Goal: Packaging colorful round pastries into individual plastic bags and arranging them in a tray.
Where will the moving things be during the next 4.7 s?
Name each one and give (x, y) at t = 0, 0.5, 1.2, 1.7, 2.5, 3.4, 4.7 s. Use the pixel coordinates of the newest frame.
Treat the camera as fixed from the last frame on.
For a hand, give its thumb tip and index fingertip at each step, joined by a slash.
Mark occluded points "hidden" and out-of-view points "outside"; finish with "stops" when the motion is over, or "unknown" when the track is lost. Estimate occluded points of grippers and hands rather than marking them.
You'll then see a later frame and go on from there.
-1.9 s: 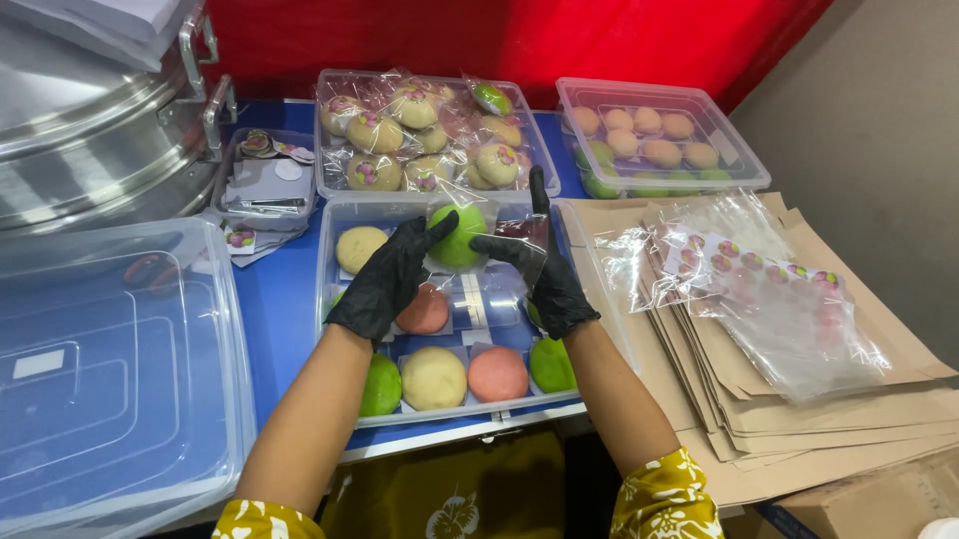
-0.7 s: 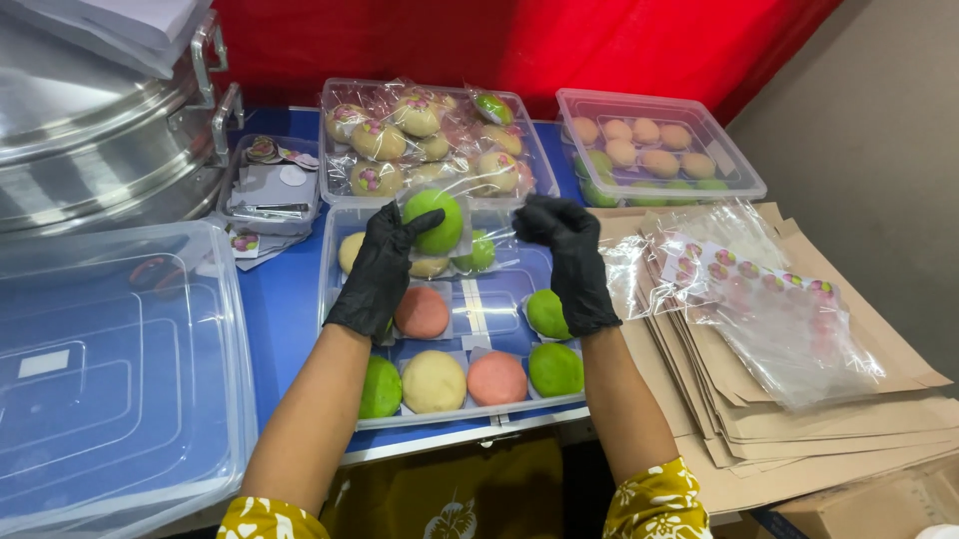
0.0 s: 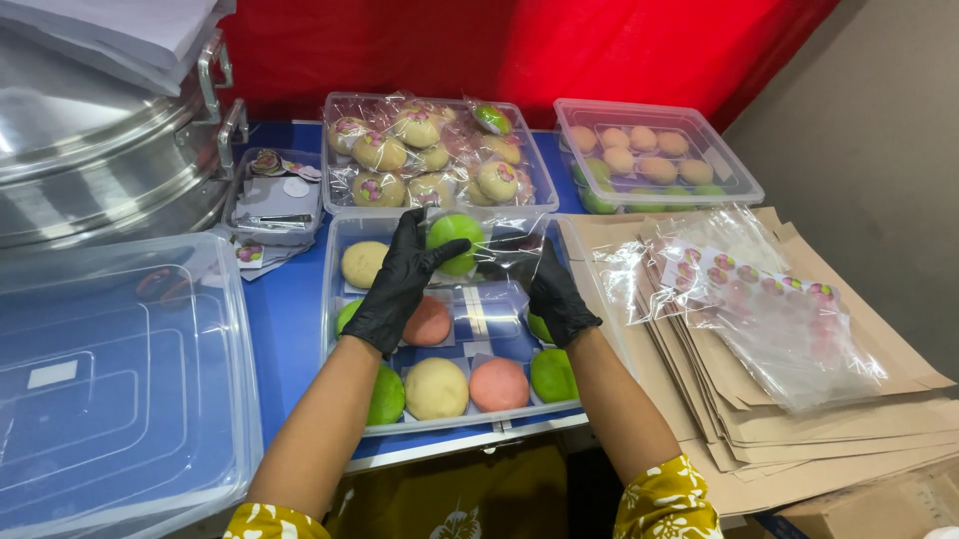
green round pastry in a clear plastic bag: (456, 243) (458, 247) (461, 243) (445, 235) (425, 209) (459, 205) (472, 195)
left hand: (464, 242)/(432, 217) (473, 240)/(449, 239) (454, 259)/(452, 226) (449, 223)/(443, 216) (429, 205)/(421, 196) (289, 183)/(276, 177) (460, 201)/(457, 200)
right hand: (514, 225)/(500, 233) (511, 268)/(521, 236) (502, 246)/(493, 233) (505, 232)/(518, 217) (439, 268)/(464, 200) (467, 214)/(493, 187) (477, 206)/(507, 177)

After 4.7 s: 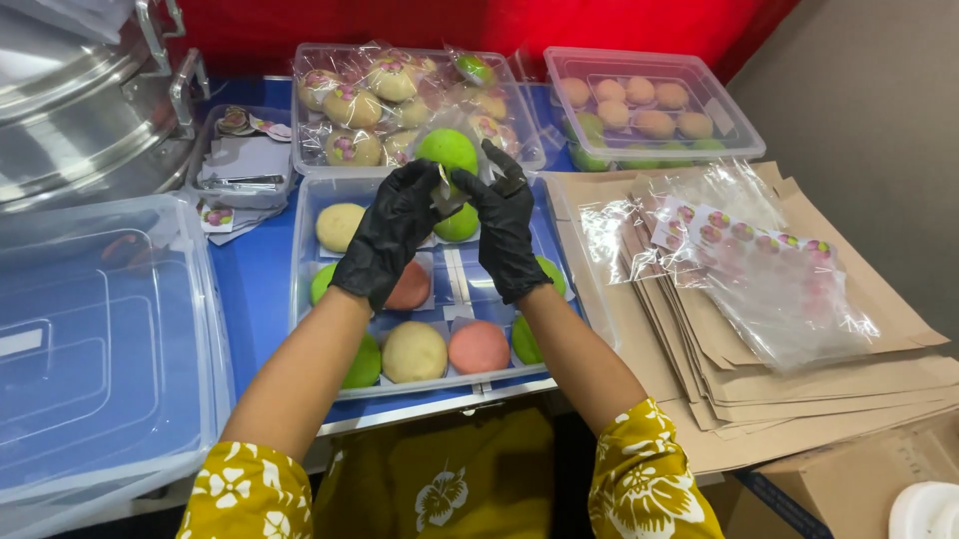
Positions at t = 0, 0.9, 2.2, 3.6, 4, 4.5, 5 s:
green round pastry in a clear plastic bag: (447, 159) (417, 180) (403, 183) (431, 207) (435, 210) (437, 208) (428, 209)
round pink logo sticker: (445, 183) hidden (495, 180) (436, 202) (435, 200) (438, 197) (425, 198)
left hand: (437, 166)/(434, 165) (424, 164)/(418, 165) (414, 185)/(339, 120) (444, 215)/(400, 148) (439, 220)/(408, 160) (448, 213)/(417, 163) (443, 203)/(418, 174)
right hand: (452, 171)/(485, 139) (440, 198)/(423, 191) (483, 181)/(498, 166) (451, 205)/(453, 191) (454, 200)/(457, 187) (456, 197)/(459, 186) (460, 194)/(462, 183)

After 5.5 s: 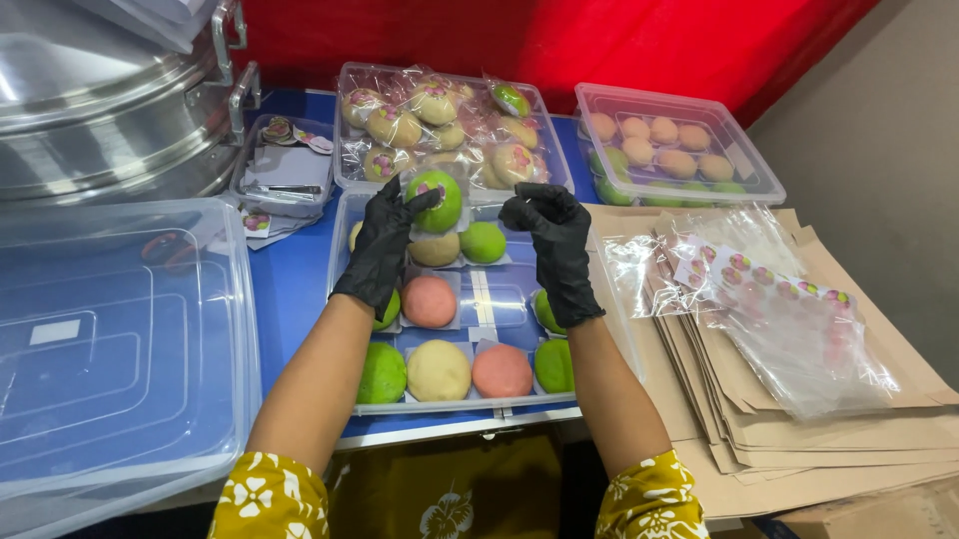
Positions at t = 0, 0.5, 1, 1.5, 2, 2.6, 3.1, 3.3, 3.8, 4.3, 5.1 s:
green round pastry in a clear plastic bag: (435, 201) (440, 186) (486, 213) (472, 238) (476, 240) (465, 239) (453, 230) (450, 236) (455, 237) (478, 224) (441, 188)
round pink logo sticker: (424, 190) (450, 206) (480, 225) (467, 245) (475, 249) (464, 247) (445, 247) (440, 250) (444, 253) hidden hidden
left hand: (439, 191)/(414, 168) (448, 179)/(427, 158) (454, 206)/(440, 169) (438, 176)/(444, 194) (447, 173)/(455, 188) (438, 178)/(436, 190) (442, 167)/(431, 176) (445, 177)/(439, 181) (453, 183)/(447, 194) (406, 174)/(392, 147) (425, 200)/(417, 187)
right hand: (509, 203)/(519, 185) (477, 206)/(491, 169) (529, 196)/(528, 174) (516, 193)/(507, 184) (525, 201)/(584, 172) (503, 201)/(514, 179) (489, 216)/(490, 197) (474, 224)/(476, 213) (445, 269)/(462, 200) (471, 240)/(490, 203) (538, 206)/(564, 177)

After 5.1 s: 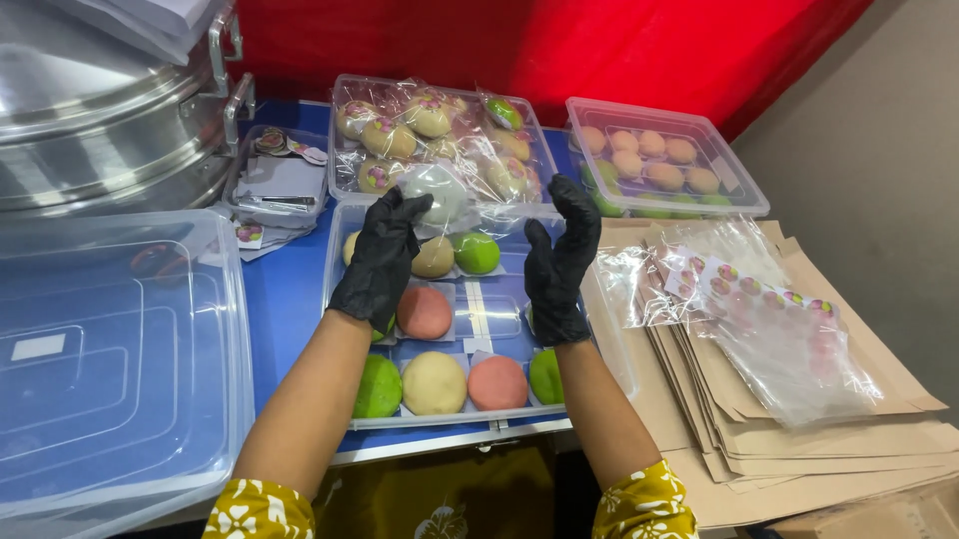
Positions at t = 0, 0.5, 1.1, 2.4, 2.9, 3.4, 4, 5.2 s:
green round pastry in a clear plastic bag: (435, 198) (444, 202) (443, 200) (465, 262) (467, 271) (453, 279) (456, 272) (461, 207)
left hand: (419, 210)/(411, 196) (443, 205)/(434, 191) (432, 198)/(423, 186) (453, 207)/(439, 221) (468, 223)/(458, 219) (461, 225)/(455, 218) (424, 225)/(422, 210) (433, 217)/(437, 213)
right hand: (532, 216)/(558, 188) (506, 207)/(558, 170) (541, 198)/(514, 190) (493, 230)/(490, 215) (477, 234)/(494, 199) (499, 252)/(492, 239) (520, 276)/(477, 255) (495, 233)/(486, 204)

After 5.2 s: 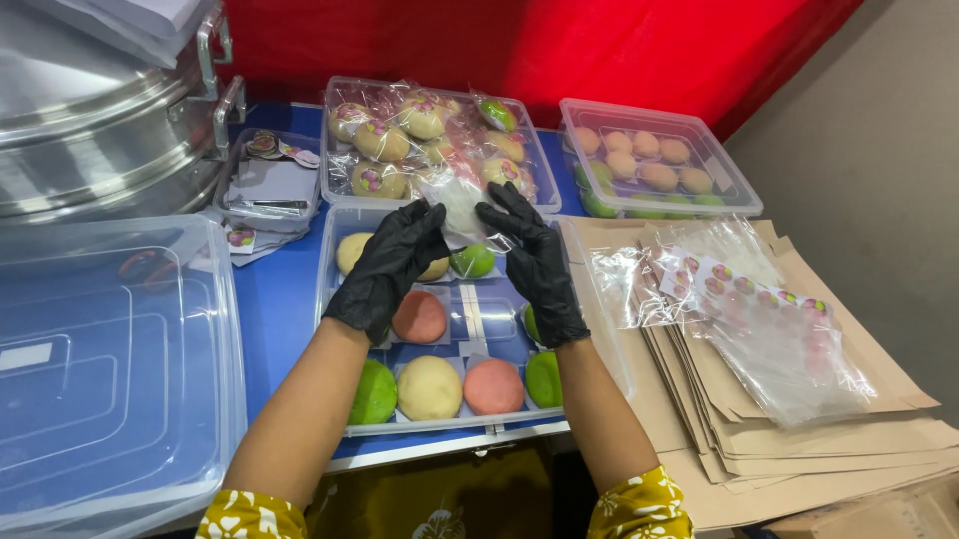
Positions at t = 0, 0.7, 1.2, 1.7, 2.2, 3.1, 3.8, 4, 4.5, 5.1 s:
green round pastry in a clear plastic bag: (456, 208) (446, 222) (461, 250) (455, 279) (450, 278) (458, 294) (456, 287) (456, 289) (437, 252) (435, 249)
left hand: (428, 218)/(432, 214) (416, 201)/(425, 200) (474, 250)/(449, 203) (476, 280)/(468, 224) (468, 278)/(455, 237) (485, 295)/(474, 247) (471, 292)/(458, 248) (480, 290)/(468, 253) (435, 240)/(409, 225) (424, 274)/(433, 214)
right hand: (490, 233)/(480, 204) (439, 278)/(436, 238) (502, 215)/(516, 193) (489, 239)/(492, 224) (494, 234)/(498, 217) (460, 246)/(478, 202) (485, 225)/(521, 179) (466, 239)/(506, 178) (454, 245)/(448, 221) (443, 262)/(437, 218)

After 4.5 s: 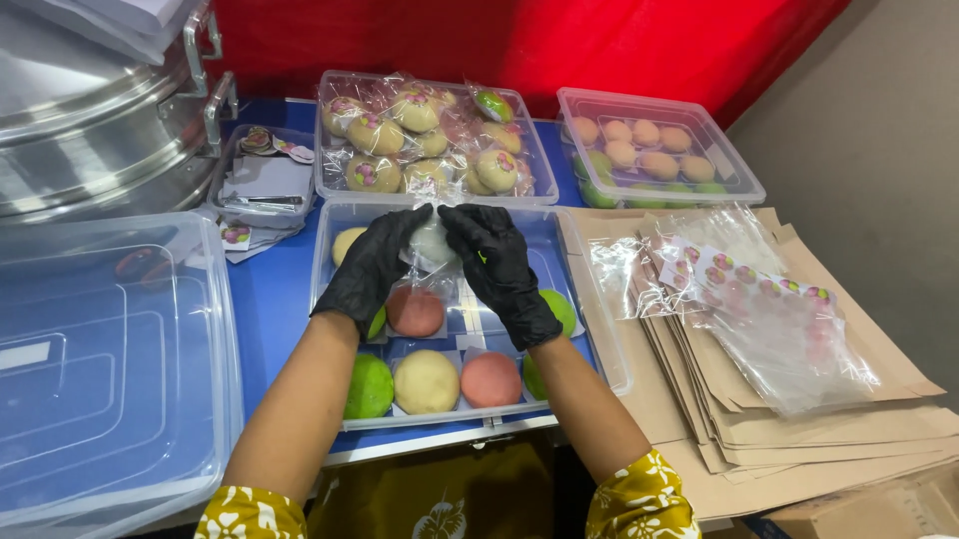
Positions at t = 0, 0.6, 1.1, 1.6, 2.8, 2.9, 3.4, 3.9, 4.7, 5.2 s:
green round pastry in a clear plastic bag: (432, 244) (430, 242) (413, 227) (424, 223) (443, 255) (443, 261) (467, 241) (465, 222) (467, 236) (469, 238)
left hand: (429, 232)/(405, 218) (421, 267)/(428, 206) (422, 251)/(415, 207) (414, 247)/(418, 213) (454, 268)/(449, 222) (456, 281)/(448, 220) (441, 243)/(428, 225) (434, 200)/(434, 196) (436, 197)/(430, 208) (436, 201)/(428, 210)
right hand: (448, 237)/(441, 213) (437, 254)/(431, 210) (414, 315)/(412, 229) (413, 315)/(409, 264) (460, 226)/(482, 178) (450, 240)/(488, 172) (494, 205)/(498, 204) (511, 196)/(516, 199) (521, 197)/(506, 215) (522, 196)/(506, 214)

